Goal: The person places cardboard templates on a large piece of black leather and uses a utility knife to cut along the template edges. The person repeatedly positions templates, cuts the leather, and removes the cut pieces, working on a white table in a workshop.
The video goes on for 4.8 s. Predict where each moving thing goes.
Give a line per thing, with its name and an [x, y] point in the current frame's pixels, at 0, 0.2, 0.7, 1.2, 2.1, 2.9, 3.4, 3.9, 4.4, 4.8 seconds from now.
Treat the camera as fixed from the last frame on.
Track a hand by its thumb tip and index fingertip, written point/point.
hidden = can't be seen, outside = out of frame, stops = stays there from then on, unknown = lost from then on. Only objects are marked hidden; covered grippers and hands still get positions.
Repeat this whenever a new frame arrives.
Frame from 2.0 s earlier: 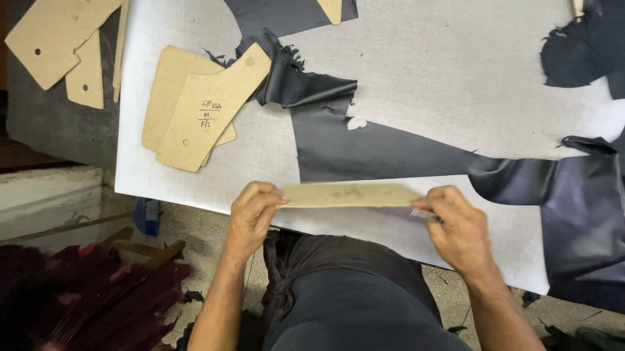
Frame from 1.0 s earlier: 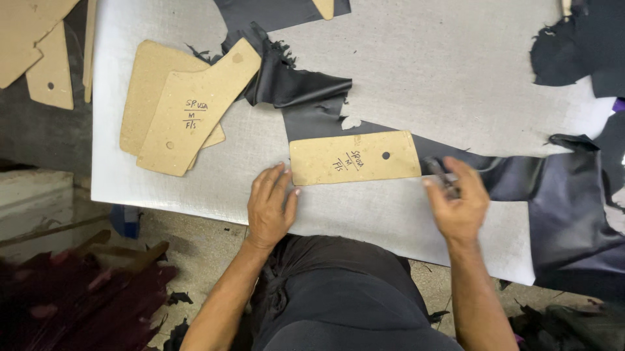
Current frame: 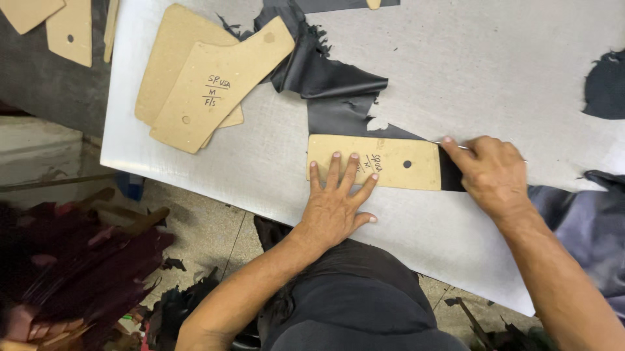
utility knife: [467, 148] [451, 149] [439, 209] [458, 240] [437, 189] [487, 153] [509, 219] outside [425, 141] [444, 152]
wide rectangular cardboard template: [374, 163] [370, 160] [363, 159] [354, 162] [536, 26] stops
ragged black leather scrap: [327, 80] [327, 80] [327, 80] [327, 80] [341, 91] [351, 82] [384, 142] [358, 140] [336, 159] [357, 161]
large black leather piece: [591, 229] [591, 229] [591, 229] [591, 229] [591, 229] [591, 229] [591, 229] outside [601, 263] [601, 263]
left hand: [376, 221]/[375, 176] [383, 209]/[390, 167] [375, 188]/[400, 162] [364, 189]/[361, 160] [346, 49]/[348, 27] outside [298, 70]/[294, 41] [253, 114]/[243, 99] [281, 147]/[261, 127] [314, 134]/[299, 131]
right hand: [457, 157]/[438, 140] [463, 169]/[459, 149] [441, 231]/[446, 207] [457, 246]/[470, 234] [430, 191]/[440, 183] [441, 154]/[464, 148] [487, 215]/[515, 209] [592, 184]/[612, 177] [409, 152]/[424, 151] [433, 152]/[444, 153]

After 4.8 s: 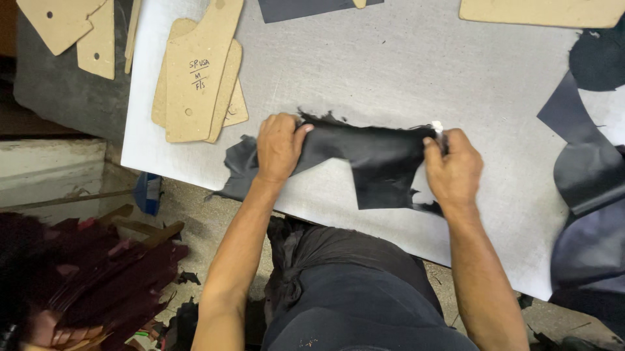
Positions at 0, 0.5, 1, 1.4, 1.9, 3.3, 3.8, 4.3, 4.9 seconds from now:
utility knife: [439, 137] [494, 146] [465, 164] [467, 162] [498, 184] hidden hidden hidden hidden
ragged black leather scrap: [356, 151] [374, 125] [361, 136] [370, 134] [362, 136] stops
long plain cardboard strip template: [132, 37] [132, 37] [132, 37] [132, 37] [132, 37] [132, 37] outside [168, 8] [215, 41]
narrow darker cardboard template: hidden hidden hidden hidden hidden hidden [128, 2] [175, 48] [190, 60]
left hand: [315, 128]/[300, 125] [293, 105]/[282, 96] [274, 132]/[259, 128] [355, 175]/[350, 137] [398, 221]/[429, 176] [215, 117]/[196, 90] [119, 32]/[122, 24] [188, 92]/[158, 59] [215, 85]/[198, 60]
right hand: [429, 137]/[440, 138] [472, 147]/[485, 151] [448, 166]/[458, 177] [449, 168]/[456, 178] [472, 180]/[477, 178] unknown

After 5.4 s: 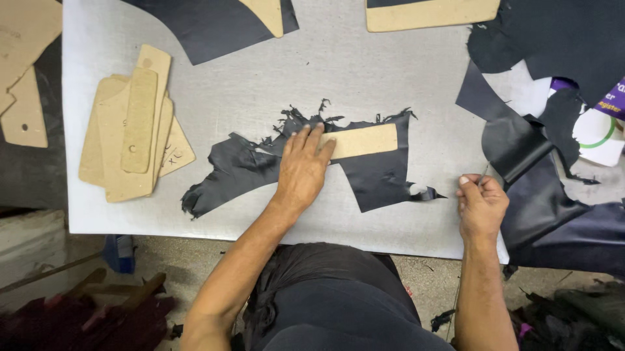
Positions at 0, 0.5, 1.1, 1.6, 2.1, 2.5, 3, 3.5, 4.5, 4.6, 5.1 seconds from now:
utility knife: [482, 177] [434, 159] [341, 131] [422, 133] [412, 177] [316, 167] [326, 191] [344, 169] [371, 167] [367, 197] [394, 161]
long plain cardboard strip template: [350, 142] [354, 142] [362, 143] [354, 143] [355, 144] [368, 147] [369, 151] [372, 149] [264, 58] stops
narrow black leather strip: hidden hidden hidden hidden hidden hidden hidden hidden [339, 147] [360, 189] [80, 116]
left hand: [324, 156]/[332, 141] [368, 200]/[352, 151] [366, 209]/[348, 160] [372, 193]/[352, 153] [371, 169]/[383, 139] [371, 138]/[378, 138] [364, 143]/[379, 144] [352, 144]/[381, 143] [315, 145]/[319, 106] [350, 193]/[358, 167] [84, 124]/[33, 111]
right hand: [463, 179]/[465, 180] [435, 170]/[434, 148] [328, 145]/[310, 130] [436, 148]/[425, 130] [416, 194]/[419, 173] [315, 176]/[318, 161] [335, 204]/[331, 191] [332, 174]/[319, 165] [368, 169]/[376, 164] [365, 198]/[375, 199] [383, 165]/[393, 158]

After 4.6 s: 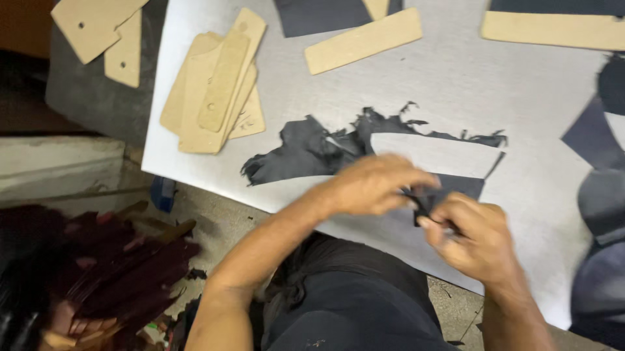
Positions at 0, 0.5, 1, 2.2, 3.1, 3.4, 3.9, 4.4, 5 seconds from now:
utility knife: [430, 214] [459, 183] [450, 257] outside [533, 303] [583, 301] [610, 288] outside outside
ragged black leather scrap: [337, 146] [337, 146] [360, 156] hidden hidden hidden hidden hidden hidden
large black leather piece: [601, 244] [601, 244] [601, 244] hidden [522, 196] [524, 210] [500, 188] [522, 200] [518, 198]
narrow black leather strip: [420, 203] [172, 66] [187, 69] stops
left hand: [412, 205]/[428, 181] [177, 74]/[138, 53] [330, 150]/[320, 144] unknown
right hand: [427, 215]/[438, 220] [450, 183]/[464, 179] [436, 258]/[437, 275] [466, 350]/outside [521, 287]/[551, 284] [566, 288]/[588, 287] [581, 260]/[588, 265] [589, 274]/[615, 273] outside

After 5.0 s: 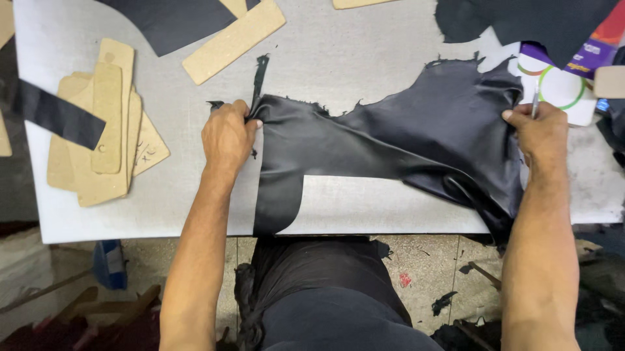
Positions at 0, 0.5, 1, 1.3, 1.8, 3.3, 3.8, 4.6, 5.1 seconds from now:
utility knife: [534, 107] [531, 288] [516, 160] [508, 96] [524, 107] [524, 107] [524, 107] [524, 107] [466, 122]
large black leather piece: [420, 137] [322, 232] [357, 67] [335, 91] [341, 104] [337, 170] [330, 145] [331, 142] [303, 137]
left hand: [261, 125]/[244, 116] [70, 254]/[63, 258] outside [201, 139]/[194, 133] [308, 168]/[300, 170] [207, 135]/[205, 153] [221, 111]/[204, 95] [347, 158]/[339, 110] [275, 132]/[249, 95]
right hand: [504, 109]/[517, 104] [518, 242]/[523, 244] unknown

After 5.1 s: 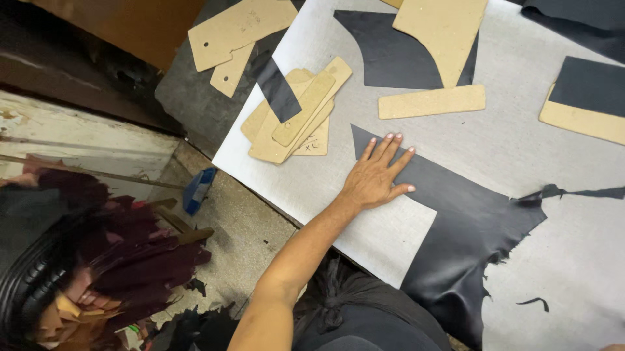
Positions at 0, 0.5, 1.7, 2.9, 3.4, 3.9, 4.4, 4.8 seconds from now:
utility knife: outside [565, 281] hidden [484, 182] [526, 208] [502, 218] [431, 197] [395, 166]
large black leather piece: [464, 219] [471, 235] stops
long plain cardboard strip template: [432, 101] [442, 103] [404, 84] stops
small cardboard template with hole: hidden hidden outside [437, 193] [443, 192] [445, 193] [452, 203] [459, 207]
left hand: [415, 190]/[413, 149] [401, 121]/[405, 94] [344, 165]/[347, 152] [441, 254]/[448, 213] [459, 244]/[484, 210] [459, 237]/[487, 209] [472, 200]/[455, 191] [474, 206]/[455, 197]
right hand: [588, 274]/[600, 280] [549, 282]/[552, 286] outside [461, 202]/[454, 180] [519, 249]/[520, 222] [483, 250]/[500, 235] [427, 231]/[439, 219] [399, 189]/[406, 182]

